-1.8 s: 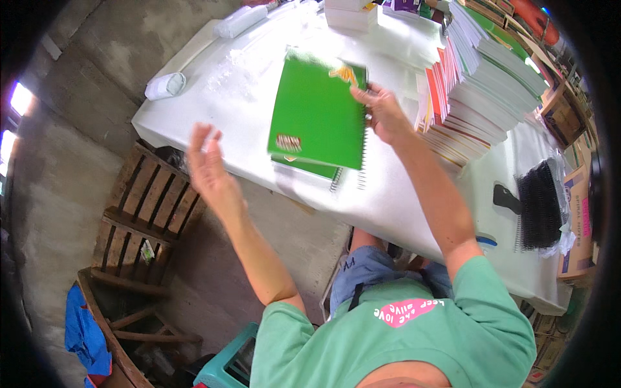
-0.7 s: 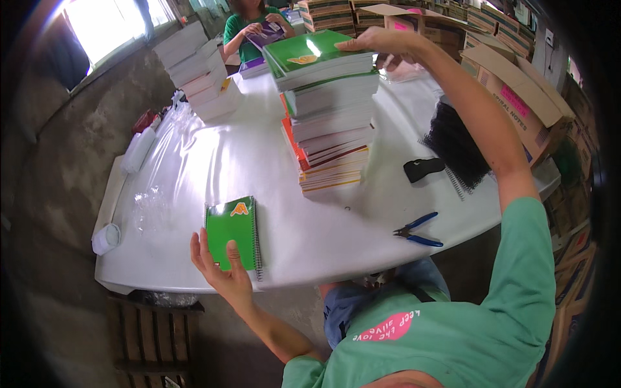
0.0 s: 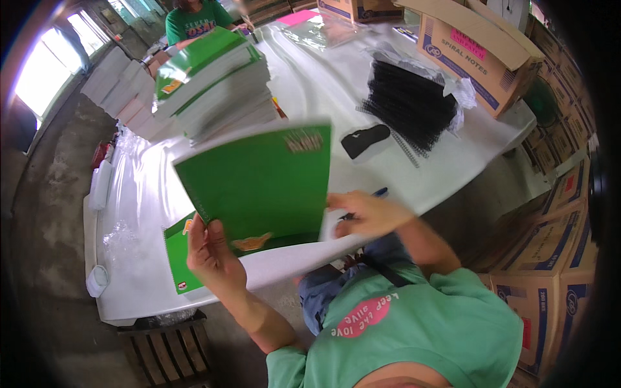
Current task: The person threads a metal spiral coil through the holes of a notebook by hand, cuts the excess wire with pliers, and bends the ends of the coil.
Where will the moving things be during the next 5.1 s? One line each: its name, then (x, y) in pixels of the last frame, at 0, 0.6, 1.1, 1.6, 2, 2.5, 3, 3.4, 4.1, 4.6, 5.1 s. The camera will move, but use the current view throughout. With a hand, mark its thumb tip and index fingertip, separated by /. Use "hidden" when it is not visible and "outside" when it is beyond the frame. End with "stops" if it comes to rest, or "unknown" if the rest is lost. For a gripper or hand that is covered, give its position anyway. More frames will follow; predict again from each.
green spiral notebook: (260, 186) (275, 229) (274, 228) (275, 234) (274, 234) (271, 237) (273, 238) (275, 237) (265, 248) stops
black spiral coil: hidden hidden hidden (394, 117) (365, 173) (372, 182) (354, 195) (368, 203) (359, 213) (342, 218) (342, 214)
black rubber pad: (365, 141) (365, 141) (365, 141) (365, 141) (365, 141) (365, 141) (365, 141) (365, 141) (329, 206) (299, 211) (272, 214)
left hand: (214, 222)/(211, 206) (287, 223)/(273, 217) (298, 215)/(281, 210) (300, 215)/(290, 206) (303, 218)/(291, 216) (311, 217)/(296, 215) (308, 220)/(283, 220) (305, 225)/(282, 230) (315, 223)/(284, 235) (321, 226)/(266, 217) (294, 237)/(253, 244)
right hand: (332, 218)/(322, 200) (397, 106)/(397, 100) (409, 86)/(394, 72) (382, 126)/(362, 110) (345, 187)/(333, 182) (337, 212)/(332, 198) (349, 201)/(337, 194) (372, 159)/(352, 149) (342, 209)/(329, 204) (325, 197)/(305, 196) (301, 204)/(285, 200)

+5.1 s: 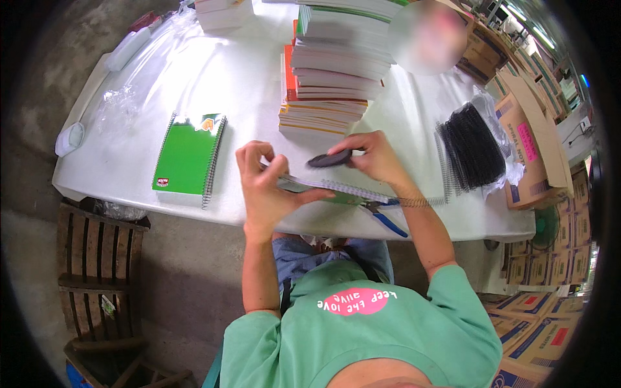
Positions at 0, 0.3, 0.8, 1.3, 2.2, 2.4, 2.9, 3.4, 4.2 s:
green spiral notebook: (315, 189) (325, 190) (328, 195) (323, 196) (328, 157) (329, 154) (343, 157) (337, 149) (228, 178)
black spiral coil: (383, 198) (379, 198) (364, 194) (338, 194) (335, 149) (336, 148) (357, 156) (359, 147) (213, 154)
black rubber pad: (330, 159) (374, 159) (337, 180) (272, 162) (426, 153) stops
blue-handled pliers: (382, 213) (382, 213) (382, 213) (382, 213) (382, 210) (360, 218) (371, 212) (369, 227) (390, 200)
left hand: (322, 194)/(281, 178) (327, 194)/(284, 170) (325, 188)/(265, 153) (315, 195)/(257, 155) (305, 180)/(298, 167) (307, 180)/(304, 163) (332, 189)/(330, 168) (328, 195)/(343, 179) (176, 211)/(163, 198)
right hand: (346, 168)/(335, 156) (354, 176)/(339, 170) (331, 164)/(313, 156) (302, 164)/(284, 156) (374, 225)/(388, 196) (353, 231)/(367, 192) (364, 226)/(377, 188) (369, 242)/(359, 230) (297, 179)/(312, 128)

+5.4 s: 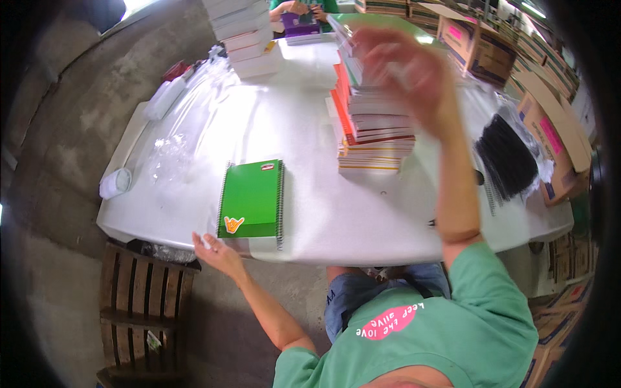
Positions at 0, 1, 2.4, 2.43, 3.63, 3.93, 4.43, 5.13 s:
green spiral notebook: (374, 24) (431, 186) (391, 215) (390, 215) (394, 220) stops
black spiral coil: hidden hidden (443, 215) (442, 215) (449, 235) (457, 236) (446, 221) (444, 226)
black rubber pad: (479, 178) (479, 178) (479, 178) (479, 178) (462, 172) (453, 159) (429, 204) (427, 190)
left hand: (205, 234)/(193, 233) (377, 184)/(377, 170) (397, 215)/(409, 202) (397, 214)/(409, 202) (402, 232)/(390, 222) (412, 230)/(390, 226) (416, 227)/(393, 225) (421, 232)/(394, 201)
right hand: (359, 55)/(356, 43) (454, 171)/(450, 161) (445, 213)/(435, 207) (445, 215)/(435, 208) (474, 177)/(468, 166) (463, 170)/(457, 159) (444, 206)/(441, 202) (433, 212)/(427, 205)

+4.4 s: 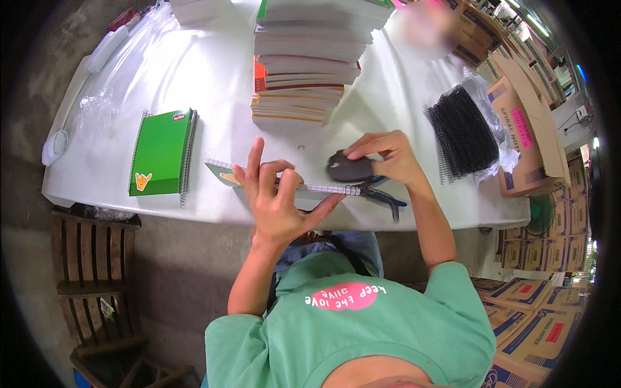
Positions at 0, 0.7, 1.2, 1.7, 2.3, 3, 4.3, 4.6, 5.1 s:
green spiral notebook: (281, 188) (283, 186) (292, 192) (302, 188) (300, 190) (300, 199) (366, 153) (364, 150) (318, 171)
black spiral coil: (369, 192) (364, 197) (357, 193) (340, 189) (322, 183) (302, 183) (365, 149) (364, 147) (317, 145)
black rubber pad: (350, 168) (344, 152) (341, 163) (312, 157) (272, 165) (309, 135) (416, 139) stops
blue-handled pliers: (378, 192) (378, 192) (378, 192) (378, 192) (378, 192) (378, 192) (384, 211) (375, 221) (382, 204)
left hand: (331, 193)/(299, 189) (336, 201)/(297, 161) (301, 192)/(252, 179) (289, 182)/(237, 164) (296, 184)/(231, 157) (254, 171)/(234, 164) (329, 179)/(342, 164) (331, 178)/(344, 164) (258, 178)/(246, 158)
right hand: (370, 173)/(365, 167) (351, 179)/(342, 170) (336, 170)/(327, 159) (309, 160)/(289, 150) (286, 160)/(265, 154) (328, 146)/(314, 127) (371, 225)/(384, 189) (365, 235)/(371, 198) (375, 213)/(385, 184)

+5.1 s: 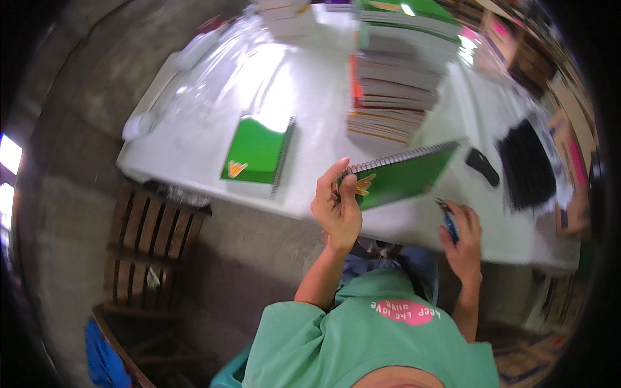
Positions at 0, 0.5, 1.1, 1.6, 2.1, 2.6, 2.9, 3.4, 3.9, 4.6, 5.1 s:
green spiral notebook: (400, 177) (338, 232) (256, 152) stops
green spiral notebook: (408, 10) (408, 10) (408, 10) (408, 10) (408, 10) outside (390, 132) (390, 169) (391, 176) (385, 182) (385, 194)
black spiral coil: (400, 157) (366, 219) (288, 161) (293, 155) (280, 154) stops
blue-handled pliers: (448, 221) (461, 217) stops
left hand: (351, 177)/(342, 159) (313, 219)/(298, 205) (232, 178)/(218, 170) (240, 177)/(228, 168) (248, 184)/(234, 172) (242, 165)/(206, 142) (344, 120)/(326, 91) (387, 173)/(399, 161) (402, 177)/(412, 158) (407, 186)/(414, 170) (370, 195)/(350, 159)
right hand: (441, 229)/(452, 203) (391, 232)/(387, 164) (280, 139)/(304, 116) (283, 132)/(298, 104) (439, 3)/(458, 19) (492, 19)/(506, 12) (437, 186)/(459, 183) (493, 153)/(500, 141) (516, 152)/(515, 143) (424, 208)/(447, 169) (428, 205)/(429, 182)

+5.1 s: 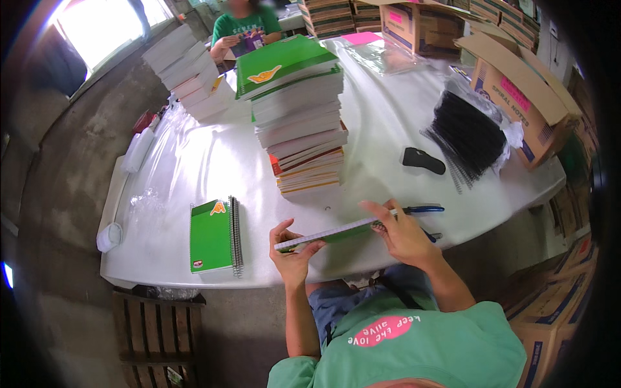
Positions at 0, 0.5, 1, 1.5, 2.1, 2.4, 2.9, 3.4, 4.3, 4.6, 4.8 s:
black spiral coil: (380, 226) (383, 228) (412, 210) (409, 212) (410, 214) (414, 223) (406, 232) (409, 236) (418, 242) (417, 230) (417, 231)
black rubber pad: (423, 161) (423, 161) (423, 161) (423, 161) (423, 161) (423, 161) (410, 162) (383, 225) (417, 223) (417, 230) (411, 209)
left hand: (322, 241)/(291, 218) (366, 232)/(356, 210) (366, 229)/(364, 214) (371, 229)/(365, 216) (366, 227)/(358, 210) (369, 232)/(361, 216) (372, 239)/(356, 236) (381, 241)/(361, 239) (373, 241)/(360, 233) (391, 235)/(372, 211) (396, 235)/(370, 209)
right hand: (379, 227)/(370, 208) (386, 231)/(376, 217) (403, 216)/(395, 205) (401, 223)/(392, 212) (403, 218)/(399, 203) (407, 219)/(394, 215) (422, 168)/(412, 160) (400, 221)/(382, 219) (415, 220)/(410, 218) (410, 216)/(408, 218) (397, 207)/(392, 207)

